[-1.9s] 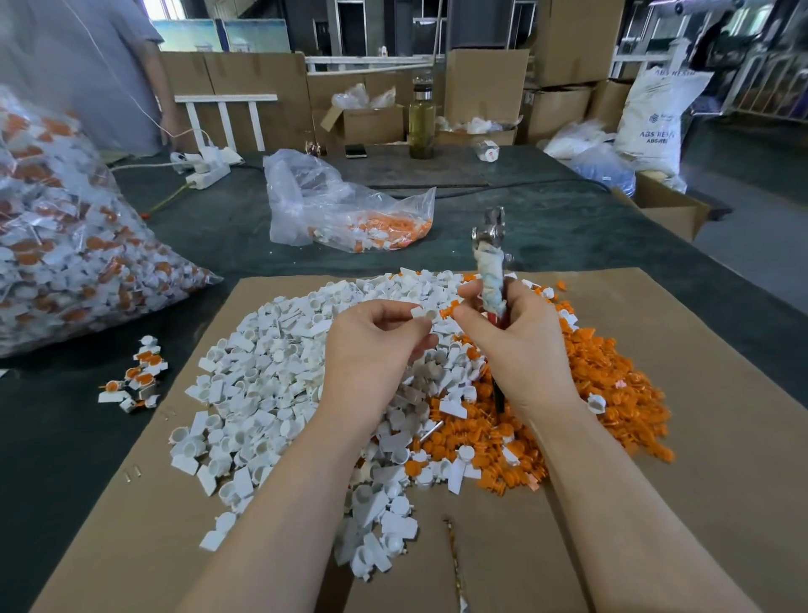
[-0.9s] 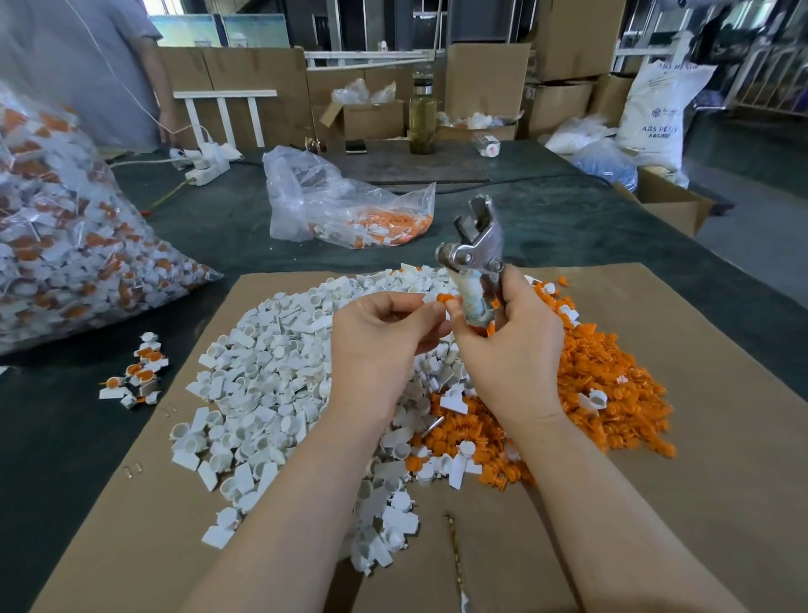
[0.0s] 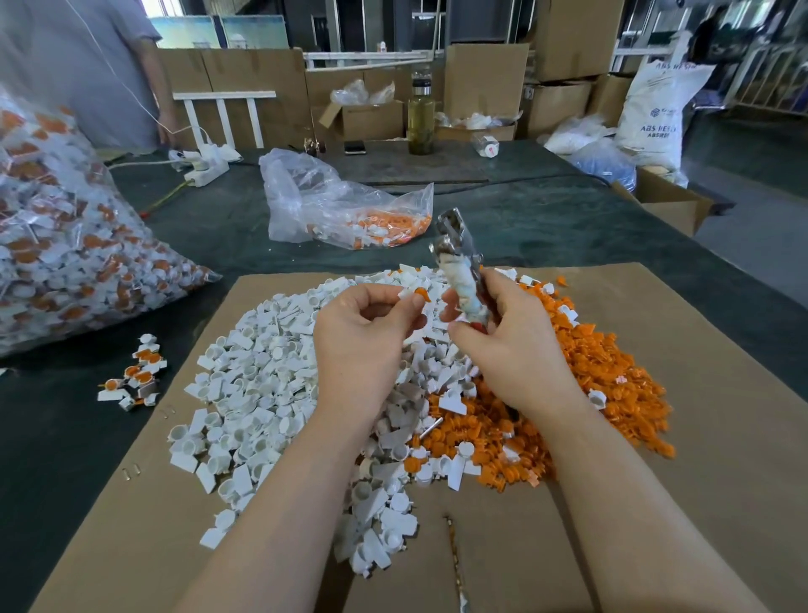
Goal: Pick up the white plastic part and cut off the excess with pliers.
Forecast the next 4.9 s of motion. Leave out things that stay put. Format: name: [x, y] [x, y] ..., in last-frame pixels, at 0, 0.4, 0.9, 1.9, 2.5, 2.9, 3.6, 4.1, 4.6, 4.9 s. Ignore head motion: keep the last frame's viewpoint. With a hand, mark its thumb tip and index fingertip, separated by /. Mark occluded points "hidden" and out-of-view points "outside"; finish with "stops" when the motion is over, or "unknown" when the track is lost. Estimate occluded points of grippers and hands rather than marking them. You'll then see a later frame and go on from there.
metal pliers with taped handle: [470, 288] [460, 325] [455, 327] [495, 300] [512, 327] [495, 333] [492, 332] [490, 331] [499, 303] [507, 283]
small white plastic part: [408, 294] [393, 284] [392, 284] [189, 333] [162, 340] stops
small orange plastic insert: [420, 293] [406, 284] [405, 286] [181, 334] hidden hidden hidden hidden hidden hidden
small white plastic part: hidden hidden hidden hidden hidden hidden [386, 314] [383, 311] [390, 304] [408, 300]
left hand: [417, 296]/[411, 299] [399, 290]/[397, 287] [398, 290]/[398, 287] [184, 344]/[196, 329] [355, 300]/[354, 296] [399, 339]/[393, 332] [388, 308]/[404, 294] [406, 307]/[406, 296] [404, 310]/[401, 273] [421, 304]/[419, 273]
right hand: [448, 321]/[445, 299] [441, 362]/[438, 345] [447, 370]/[430, 361] [478, 323]/[491, 324] [523, 348]/[540, 348] [506, 354]/[523, 352] [500, 350]/[519, 343] [499, 352]/[517, 352] [490, 324]/[498, 332] [477, 302]/[480, 299]

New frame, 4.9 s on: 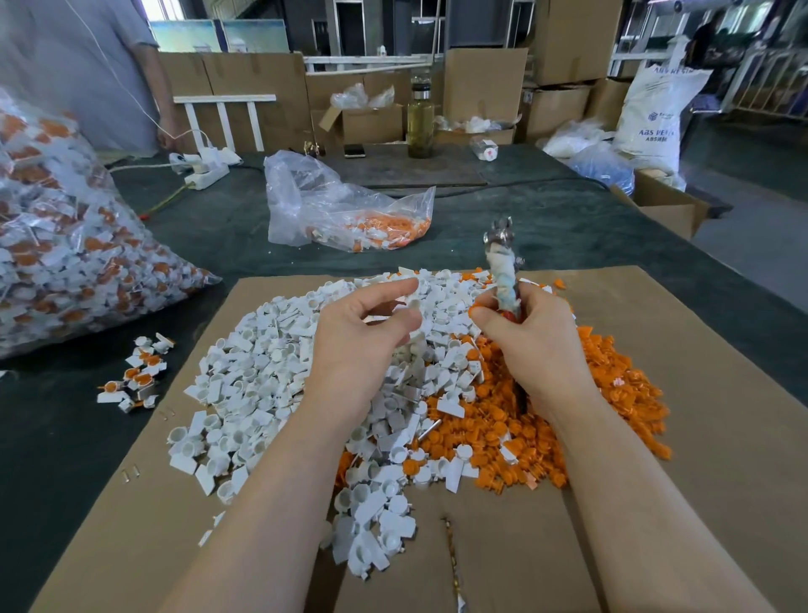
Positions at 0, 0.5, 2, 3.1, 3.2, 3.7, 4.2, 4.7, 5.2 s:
metal pliers with taped handle: [505, 286] [485, 278] [471, 289] [462, 326] [462, 326] [457, 328] [487, 303] [510, 304] [495, 340]
small white plastic part: [407, 303] [424, 306] [422, 303] [397, 286] [397, 286] [396, 287] [203, 320] [169, 359] [169, 359]
small orange plastic insert: [476, 311] [442, 301] [436, 303] [410, 285] [409, 283] [408, 285] [192, 322] [168, 367] [168, 367]
left hand: [419, 307]/[417, 276] [441, 311]/[425, 305] [431, 303]/[426, 303] [407, 289]/[405, 286] [406, 288]/[404, 286] [404, 291]/[404, 288] [198, 338]/[206, 319] [233, 298]/[238, 292] [412, 343]/[411, 323]
right hand: [475, 305]/[478, 302] [451, 300]/[457, 296] [447, 317]/[445, 307] [453, 367]/[441, 357] [457, 366]/[440, 357] [455, 363]/[442, 360] [472, 328]/[481, 329] [505, 323]/[519, 330] [508, 359]/[516, 352]

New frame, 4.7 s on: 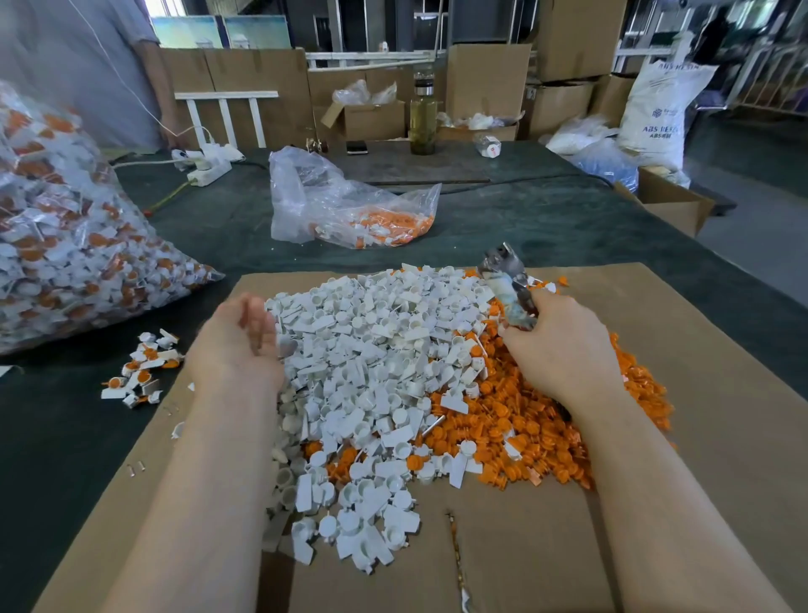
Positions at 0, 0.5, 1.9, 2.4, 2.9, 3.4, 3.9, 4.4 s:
metal pliers with taped handle: [514, 301] [498, 338] [506, 279] [500, 274] [487, 280] [481, 282] [474, 288] [475, 312]
small white plastic part: hidden hidden [418, 301] [425, 298] [435, 302] [441, 304] [425, 302] [406, 286]
small orange plastic insert: hidden hidden [465, 303] [454, 299] [451, 302] [452, 304] [438, 303] [420, 286]
left hand: [237, 294]/[242, 289] [416, 340]/[414, 320] [428, 307]/[424, 297] [433, 300]/[425, 305] [442, 307]/[436, 306] [447, 309]/[444, 306] [438, 300]/[430, 302] [417, 292]/[413, 285]
right hand: [509, 321]/[523, 328] [511, 357]/[520, 349] [462, 300]/[474, 296] [455, 300]/[472, 284] [450, 305]/[474, 289] [448, 305]/[466, 286] [457, 319]/[458, 292] [457, 353]/[454, 336]

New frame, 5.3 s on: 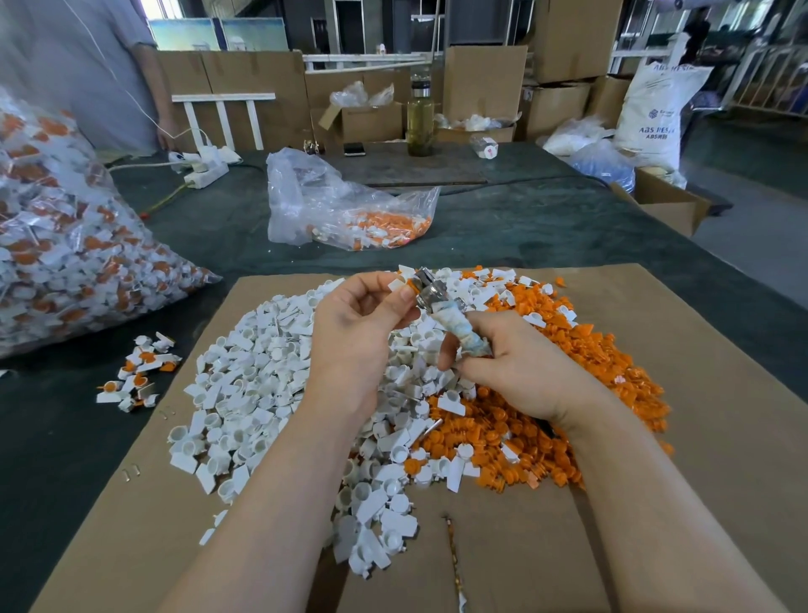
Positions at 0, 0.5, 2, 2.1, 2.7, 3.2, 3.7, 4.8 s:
metal pliers with taped handle: [461, 326] [481, 306] [499, 336] [498, 338] [506, 308] [509, 291] [505, 288] [483, 286]
small white plastic part: [399, 284] [229, 294] hidden hidden hidden hidden hidden hidden
small orange plastic insert: [412, 286] [219, 291] hidden hidden hidden hidden hidden hidden
small white plastic part: hidden hidden hidden hidden [400, 326] [398, 318] [393, 317] [405, 306]
small orange plastic insert: hidden hidden hidden hidden hidden [483, 315] [477, 312] [447, 302]
left hand: [408, 292]/[406, 285] [234, 293]/[239, 286] [393, 337]/[408, 332] [387, 337]/[407, 334] [386, 323]/[403, 307] [385, 313]/[410, 309] [391, 312]/[412, 303] [416, 309]/[399, 296]
right hand: [462, 365]/[442, 366] [465, 338]/[471, 333] [511, 356]/[526, 356] [511, 358]/[524, 356] [499, 329]/[514, 337] [488, 311]/[495, 308] [484, 309]/[488, 305] [452, 302]/[462, 290]

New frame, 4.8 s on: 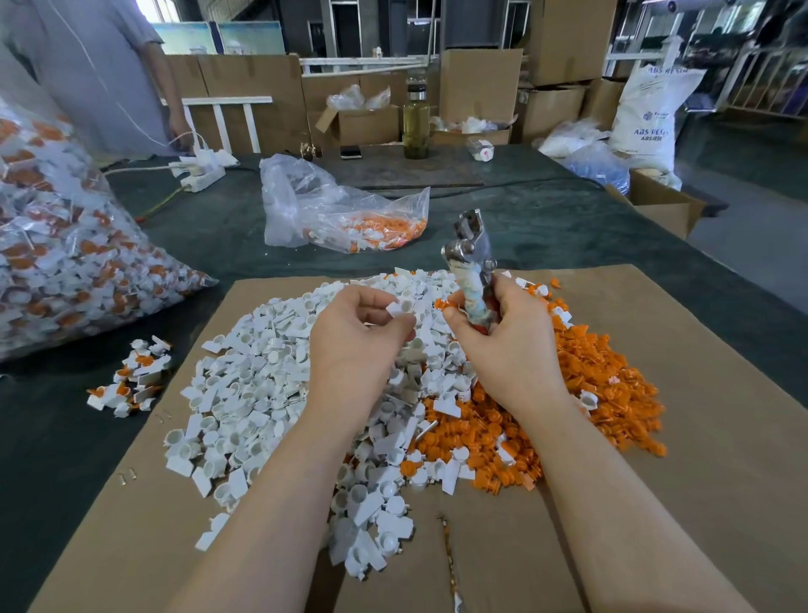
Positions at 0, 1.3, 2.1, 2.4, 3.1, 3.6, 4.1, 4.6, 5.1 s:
metal pliers with taped handle: [477, 288] [461, 296] [457, 326] [453, 327] [455, 321] [488, 317] [506, 326] [491, 336] [488, 332]
small white plastic part: [400, 308] [416, 310] [392, 284] [389, 285] [348, 267] [191, 335] [178, 332] stops
small orange plastic insert: [442, 305] [429, 311] [406, 285] [403, 286] [353, 269] [181, 338] stops
left hand: [411, 311]/[394, 299] [427, 305]/[421, 314] [399, 290]/[399, 290] [398, 290]/[398, 290] [355, 278]/[349, 273] [191, 342]/[200, 332] [302, 292]/[294, 290] [368, 333]/[376, 322] [380, 335]/[375, 321]
right hand: [446, 304]/[457, 293] [446, 326]/[442, 309] [444, 369]/[436, 350] [449, 373]/[432, 359] [445, 356]/[442, 348] [489, 334]/[506, 341] [514, 345]/[530, 346] [502, 356]/[512, 348] [501, 352]/[513, 353]

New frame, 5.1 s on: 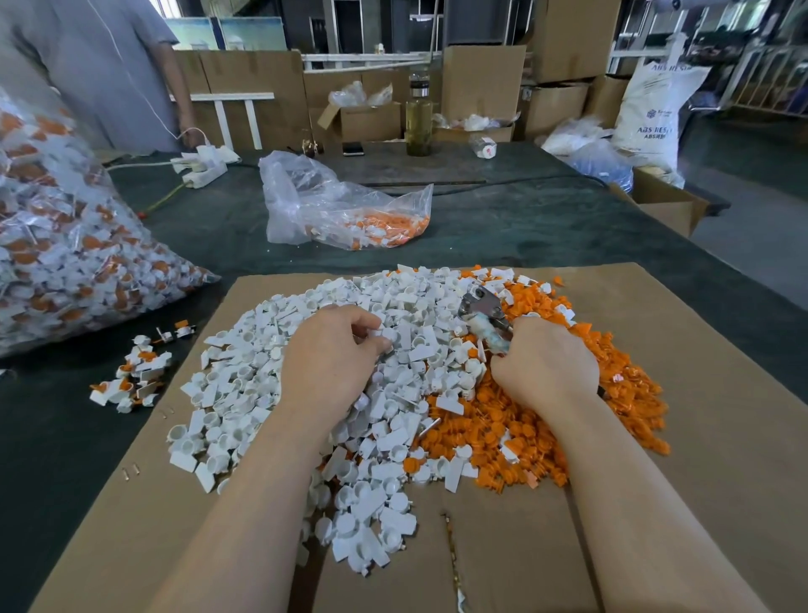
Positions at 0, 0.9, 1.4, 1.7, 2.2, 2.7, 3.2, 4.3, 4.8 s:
metal pliers with taped handle: [491, 329] [493, 319] [486, 328] [501, 296] [476, 282] [457, 294] [485, 278] [464, 289] [465, 309]
small white plastic part: hidden hidden hidden [386, 313] [403, 311] [422, 308] [414, 304] [428, 298] [403, 286]
small orange plastic insert: hidden hidden hidden hidden [436, 308] [437, 308] [443, 300] [441, 300] [416, 286]
left hand: [383, 331]/[377, 318] [370, 316]/[378, 311] [379, 323]/[387, 319] [393, 307]/[391, 287] [441, 318]/[440, 322] [422, 308]/[425, 309] [422, 306]/[413, 306] [438, 301]/[434, 296] [409, 287]/[407, 289]
right hand: [504, 349]/[516, 351] [495, 335]/[510, 330] [492, 346]/[508, 350] [474, 309]/[490, 307] [442, 299]/[447, 289] [426, 308]/[448, 309] [445, 299]/[456, 298] [440, 308]/[450, 310] [444, 347]/[440, 332]

